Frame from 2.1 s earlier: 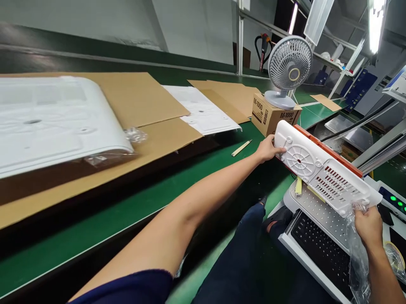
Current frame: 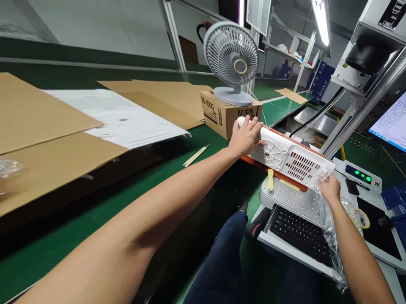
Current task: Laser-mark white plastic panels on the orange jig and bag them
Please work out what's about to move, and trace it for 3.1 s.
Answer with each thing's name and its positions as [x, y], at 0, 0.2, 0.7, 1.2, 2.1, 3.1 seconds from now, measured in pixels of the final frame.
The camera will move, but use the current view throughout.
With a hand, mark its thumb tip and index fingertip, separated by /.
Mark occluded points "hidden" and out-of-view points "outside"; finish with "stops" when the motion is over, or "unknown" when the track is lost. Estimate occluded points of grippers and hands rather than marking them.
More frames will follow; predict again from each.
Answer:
clear plastic bag: [336, 236] [334, 231] [339, 250] outside outside outside
left hand: [265, 139]/[263, 122] [265, 140]/[264, 123] [255, 155]/[249, 133] [235, 255]/[239, 245] [235, 261]/[238, 251] [234, 260]/[237, 250]
right hand: [322, 178]/[322, 176] [323, 179]/[322, 175] [329, 188]/[333, 179] outside/[399, 271] [336, 255]/[333, 251] [337, 258]/[334, 253]

